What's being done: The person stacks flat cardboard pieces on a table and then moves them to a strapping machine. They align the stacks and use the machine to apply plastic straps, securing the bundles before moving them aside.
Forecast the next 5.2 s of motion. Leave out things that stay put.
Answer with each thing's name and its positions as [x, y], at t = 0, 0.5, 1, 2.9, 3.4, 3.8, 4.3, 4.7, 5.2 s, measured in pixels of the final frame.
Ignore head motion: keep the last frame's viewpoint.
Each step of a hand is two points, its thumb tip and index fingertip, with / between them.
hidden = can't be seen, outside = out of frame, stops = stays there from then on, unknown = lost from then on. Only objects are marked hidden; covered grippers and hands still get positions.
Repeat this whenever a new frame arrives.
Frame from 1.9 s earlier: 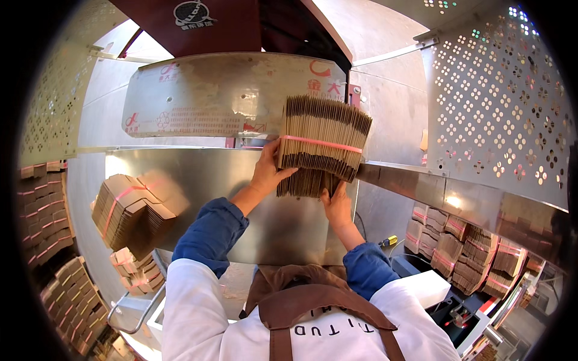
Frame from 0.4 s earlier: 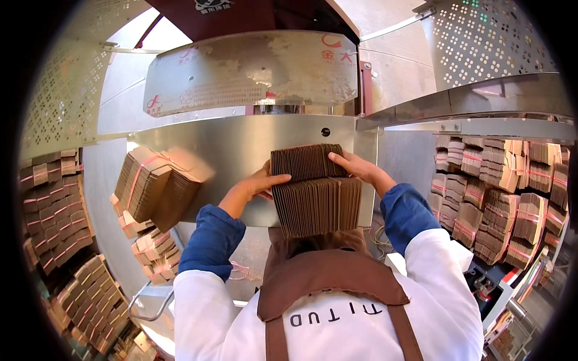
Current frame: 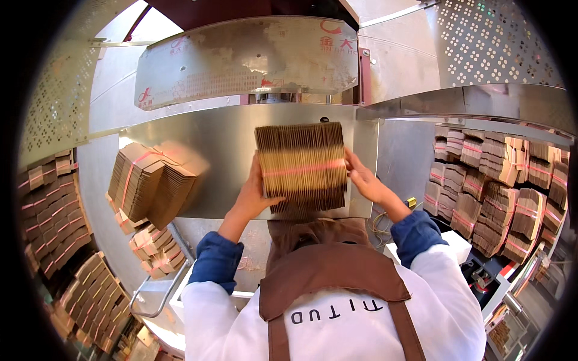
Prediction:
strapped bundle of flat cardboard: [302, 168] [305, 167] [302, 155] [335, 145] [335, 145] [335, 145] [335, 145] [334, 138] [328, 135]
strapped bundle of flat cardboard: [149, 183] [149, 183] [149, 183] [156, 179] [148, 183] [221, 210] [253, 185] [259, 183] [262, 181]
left hand: [286, 204]/[257, 154] [289, 172]/[269, 144] [298, 174]/[271, 131] [146, 196]/[144, 173] [141, 184]/[142, 169] [200, 218]/[196, 201] [226, 196]/[216, 182] [228, 193]/[218, 180] [233, 190]/[219, 175]
right hand: [349, 174]/[348, 144] [330, 165]/[346, 140] [353, 145]/[331, 146] [217, 183]/[216, 172] [230, 175]/[227, 174] [292, 208]/[284, 203] [311, 182]/[298, 186] [386, 153]/[385, 146] [361, 155]/[370, 134]

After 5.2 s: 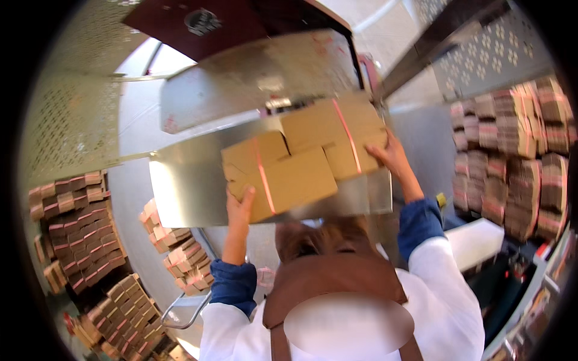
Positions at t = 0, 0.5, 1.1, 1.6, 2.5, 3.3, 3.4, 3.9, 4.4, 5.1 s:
strapped bundle of flat cardboard: [337, 133] [343, 134] [326, 99] [330, 86] [332, 84] [334, 85] [333, 82] [333, 79] [325, 74] [330, 78]
strapped bundle of flat cardboard: [276, 176] [284, 174] [261, 139] [264, 122] [262, 114] [265, 113] [264, 112] [270, 109] stops
left hand: [254, 191]/[241, 180] [265, 191]/[247, 181] [240, 155]/[229, 145] [241, 137]/[231, 127] [246, 122]/[235, 115] [231, 123]/[238, 122] [232, 121]/[239, 120] [239, 115]/[245, 116] [236, 111]/[244, 113] [233, 112]/[240, 115]
right hand: [369, 147]/[378, 128] [387, 155]/[382, 160] [365, 125]/[363, 124] [367, 116]/[374, 119] [321, 125]/[309, 105] [321, 133]/[309, 115] [322, 132]/[309, 115] [325, 128]/[311, 111] [326, 126]/[312, 107] [322, 127]/[309, 107]

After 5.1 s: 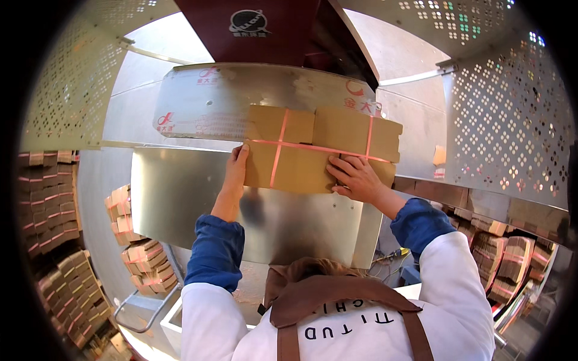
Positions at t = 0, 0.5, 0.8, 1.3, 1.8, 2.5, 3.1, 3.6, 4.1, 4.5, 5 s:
strapped bundle of flat cardboard: [358, 143] [363, 139] [357, 143] [337, 160] [314, 214] [151, 221] [109, 212] [117, 210] [124, 222] stops
strapped bundle of flat cardboard: [284, 152] [288, 146] [289, 146] [260, 180] [251, 242] [147, 246] [116, 238] [121, 233] stops
left hand: [246, 145]/[250, 147] [245, 140]/[249, 141] [246, 140]/[249, 139] [222, 182]/[226, 175] [228, 240]/[227, 231] [151, 244]/[154, 236] [125, 239]/[129, 232] [127, 237]/[124, 240] [230, 317]/[234, 313] [236, 331]/[236, 326] outside
right hand: [336, 189]/[330, 167] [336, 182]/[332, 162] [379, 134]/[396, 127] [373, 137]/[383, 140] [356, 184]/[357, 178] [215, 178]/[225, 175] [162, 174]/[174, 168] [166, 168]/[179, 159] [226, 218]/[232, 221] [194, 239]/[202, 234] [177, 345]/[174, 340]

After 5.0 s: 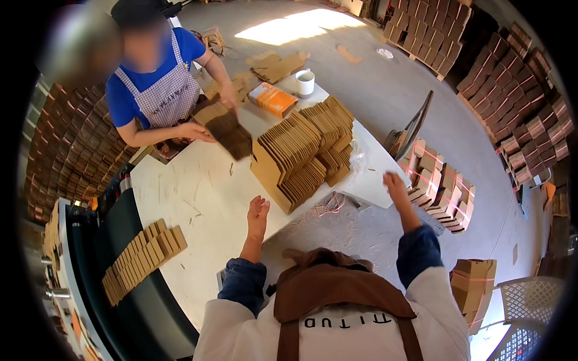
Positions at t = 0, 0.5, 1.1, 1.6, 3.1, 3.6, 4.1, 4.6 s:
stack of flat cardboard pieces: [303, 152] [293, 150] [286, 153] [288, 154] [357, 179] [370, 211] [367, 220] [373, 225]
left hand: [268, 203]/[261, 198] [259, 185]/[246, 179] [267, 179]/[249, 172] [280, 202]/[250, 172] [401, 174]/[388, 217] [411, 214]/[402, 222] [394, 224]/[387, 221] [396, 219]/[391, 223]
right hand: [386, 177]/[387, 173] [325, 126]/[330, 124] [290, 142]/[296, 108] [327, 129]/[325, 131] [310, 162]/[309, 176] [333, 262]/[329, 244] [352, 261]/[334, 252] [362, 253]/[347, 258]

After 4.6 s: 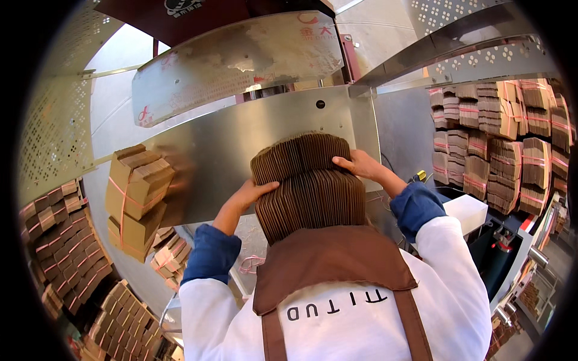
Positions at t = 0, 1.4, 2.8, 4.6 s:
stack of flat cardboard pieces: [309, 185] [292, 147] [319, 131] [260, 155]
left hand: [276, 183]/[273, 174] [304, 170]/[287, 125] [321, 187]/[318, 168] [252, 190]/[224, 161]
right hand: [332, 159]/[338, 152] [337, 135]/[324, 141] [222, 68]/[224, 74] [300, 133]/[302, 125]

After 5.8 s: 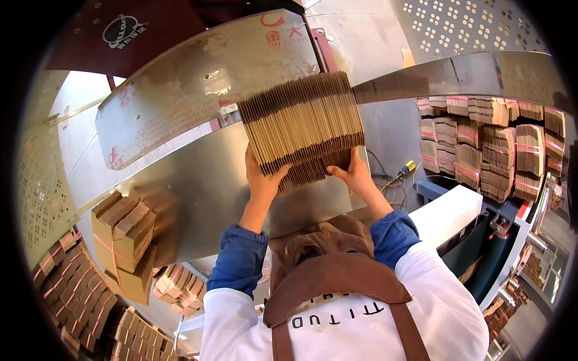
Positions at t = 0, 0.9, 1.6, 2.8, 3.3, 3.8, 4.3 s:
stack of flat cardboard pieces: [303, 129] [300, 129] [294, 106] [303, 94] stops
left hand: [287, 166]/[259, 142] [286, 166]/[254, 141] [280, 141]/[247, 116] [283, 136]/[251, 112] [284, 130]/[253, 107] stops
right hand: [328, 170]/[349, 148] [329, 171]/[349, 146] [324, 144]/[339, 127] [331, 141]/[342, 121] [330, 137]/[342, 119] stops

